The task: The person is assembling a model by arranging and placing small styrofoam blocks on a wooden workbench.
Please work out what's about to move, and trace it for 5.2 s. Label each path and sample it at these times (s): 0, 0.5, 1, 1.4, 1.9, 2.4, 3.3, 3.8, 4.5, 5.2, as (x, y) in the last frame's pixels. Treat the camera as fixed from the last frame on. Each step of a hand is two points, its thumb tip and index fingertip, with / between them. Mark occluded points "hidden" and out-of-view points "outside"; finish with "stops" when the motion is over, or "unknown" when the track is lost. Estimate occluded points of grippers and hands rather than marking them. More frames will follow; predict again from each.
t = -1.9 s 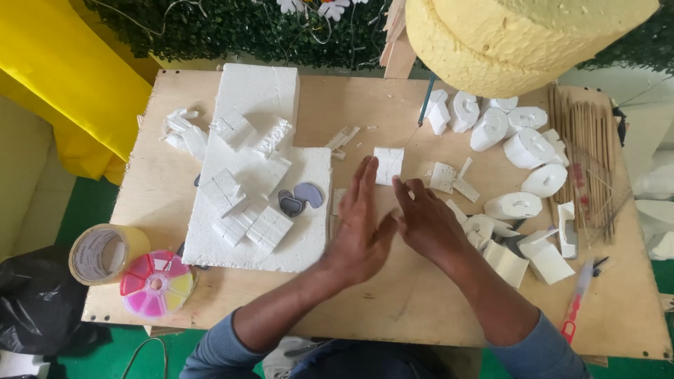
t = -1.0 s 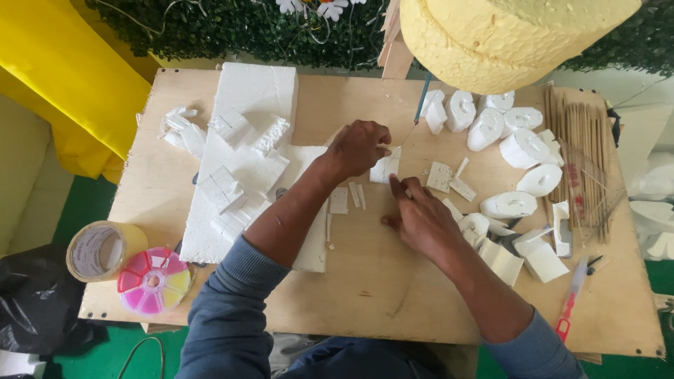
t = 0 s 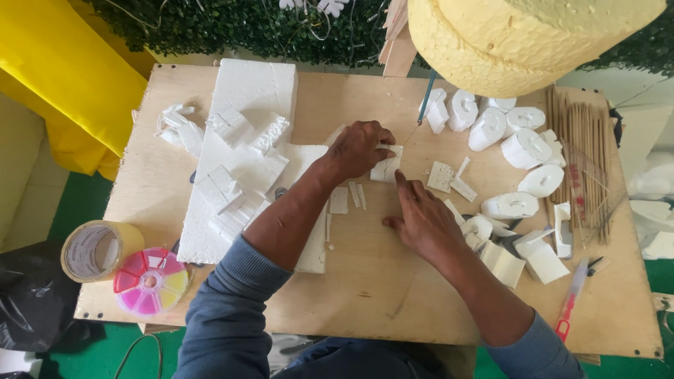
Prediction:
right hand: (387, 219)/(399, 174) (388, 221)/(399, 174) (386, 222)/(398, 175) (387, 221)/(399, 176) (387, 221)/(399, 175) (388, 223)/(397, 195) stops

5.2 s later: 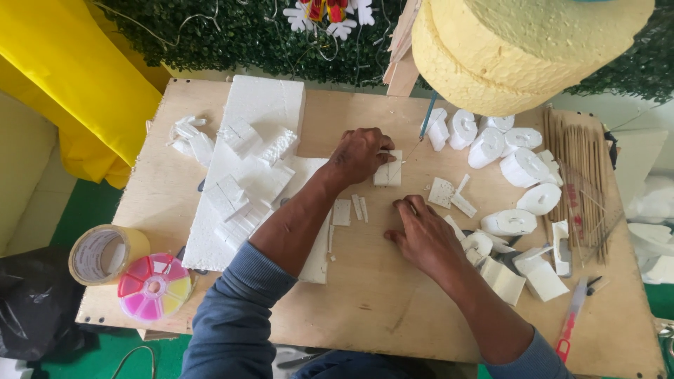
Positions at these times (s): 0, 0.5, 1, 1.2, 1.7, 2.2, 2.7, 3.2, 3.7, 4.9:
white styrofoam block with T-shaped profile: (388, 169) (387, 169) (385, 161) (377, 150) (361, 158) (370, 240) (402, 272) (395, 273) (391, 275) (418, 269)
left hand: (390, 157)/(391, 150) (389, 156)/(389, 151) (384, 150)/(385, 143) (378, 139)/(377, 129) (356, 142)/(356, 134) (373, 222)/(373, 215) (403, 260)/(405, 253) (390, 246)/(394, 235) (383, 265)/(388, 248) (391, 262)/(404, 245)
right hand: (390, 234)/(398, 209) (390, 235)/(398, 209) (391, 235)/(397, 211) (393, 236)/(397, 212) (395, 238)/(397, 213) (405, 240)/(405, 219) (441, 252)/(435, 241) (433, 252)/(431, 251) (409, 279)/(405, 254) (446, 274)/(440, 251)

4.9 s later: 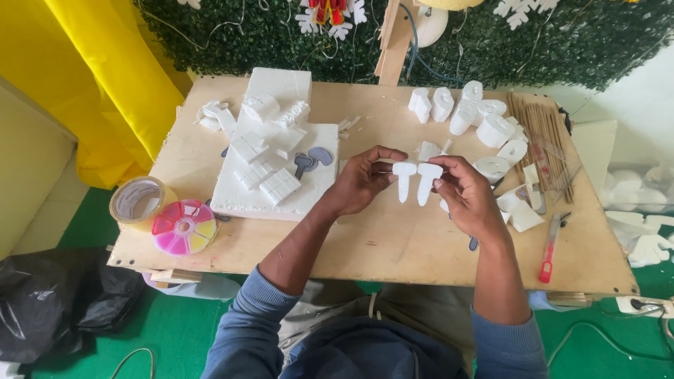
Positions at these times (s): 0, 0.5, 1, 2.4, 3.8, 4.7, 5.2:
white styrofoam block with T-shaped profile: (416, 179) (414, 178) (402, 205) (400, 201) (482, 113) (486, 108) (486, 108)
left hand: (393, 176)/(404, 158) (392, 176)/(401, 157) (391, 196)/(399, 186) (397, 205)/(401, 184) (379, 230)/(385, 202) (362, 243)/(369, 219) (260, 156)/(231, 124)
right hand: (439, 181)/(432, 163) (434, 183)/(432, 166) (424, 202)/(417, 188) (392, 223)/(415, 179) (470, 128)/(490, 98) (481, 126)/(504, 97) (449, 227)/(445, 184)

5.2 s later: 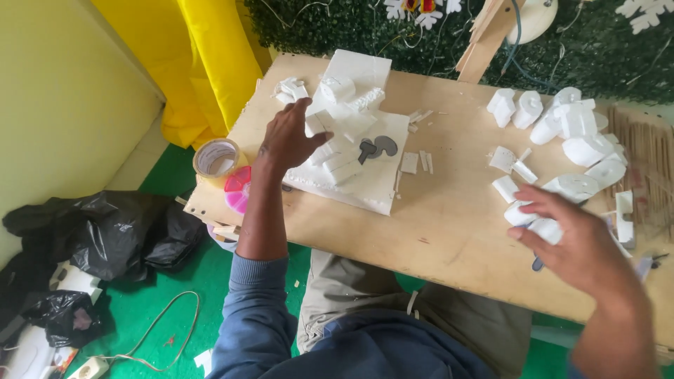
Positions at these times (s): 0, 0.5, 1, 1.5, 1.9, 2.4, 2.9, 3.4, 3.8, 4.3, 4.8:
white styrofoam block with marked lines: (320, 123) (329, 121) (470, 208) (471, 221) (461, 190) (461, 191) (463, 212) (454, 199) (454, 198) (460, 195) (472, 193)
left hand: (331, 134)/(309, 100) (334, 143)/(317, 96) (460, 231)/(474, 183) (457, 240)/(475, 196) (440, 174)/(462, 188) (437, 169)/(453, 196) (451, 231)/(470, 186) (442, 217)/(450, 171) (443, 217)/(447, 173) (445, 218)/(453, 175) (452, 204)/(455, 177)
right hand: (516, 236)/(520, 192) (463, 258)/(465, 228) (487, 225)/(498, 203) (509, 219)/(507, 217) (513, 239)/(514, 236) (494, 238)/(494, 237) (488, 242)/(489, 239) (486, 243)/(488, 238) (474, 235)/(482, 219) (466, 216)/(478, 201) (482, 218)/(493, 203)

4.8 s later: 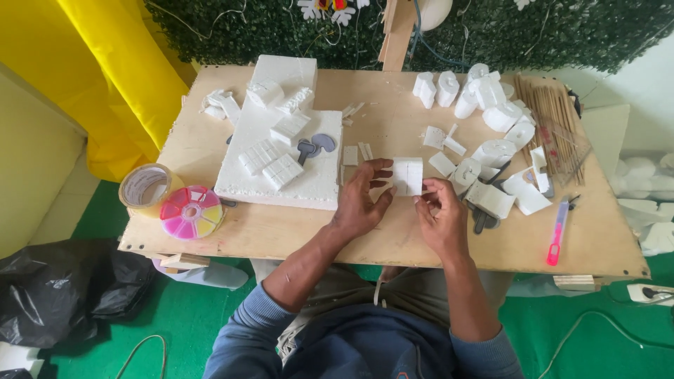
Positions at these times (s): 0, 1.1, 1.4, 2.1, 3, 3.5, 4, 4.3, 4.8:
white styrofoam block with marked lines: (408, 177) (408, 176) (407, 178) (400, 177) (399, 187) (402, 181) (403, 153) stops
left hand: (390, 191)/(388, 165) (393, 185)/(389, 163) (393, 182)/(393, 163) (386, 177)/(389, 159) (385, 182)/(392, 166) (385, 184)/(388, 165) (362, 130)/(365, 116) (360, 147)/(362, 141) (361, 161)/(357, 162)
right hand: (421, 198)/(428, 182) (421, 196)/(428, 182) (416, 198)/(428, 184) (410, 199)/(417, 187) (404, 206)/(410, 202) (407, 201)/(406, 204) (416, 160)/(417, 174) (408, 166)/(411, 181) (398, 170)/(416, 152)

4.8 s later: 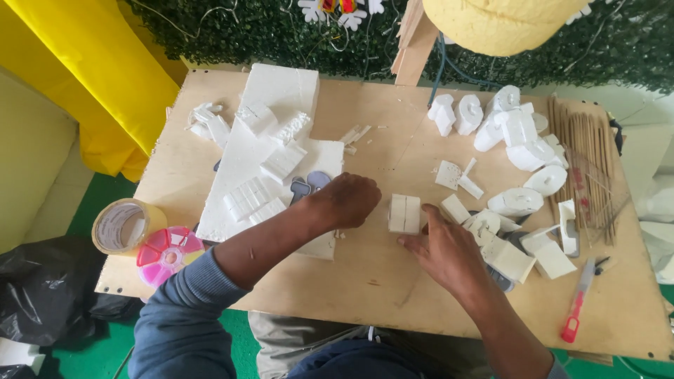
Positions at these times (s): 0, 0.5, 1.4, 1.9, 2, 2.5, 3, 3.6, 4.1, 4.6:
white styrofoam block with marked lines: (404, 214) (400, 197) (397, 189) (396, 187) (396, 188) (397, 189) (398, 184) stops
left hand: (361, 209)/(357, 209) (377, 182)/(367, 180) (383, 172)/(383, 168) (386, 177)/(385, 167) (387, 179)/(386, 168) (386, 181)/(385, 170) (386, 175)/(385, 169) (385, 172)/(387, 166) stops
right hand: (402, 235)/(425, 208) (403, 217)/(416, 178) (409, 203)/(414, 175) (404, 210)/(413, 178) (403, 213)/(413, 179) (399, 227)/(409, 183) (395, 232)/(405, 184) (398, 228)/(407, 181) stops

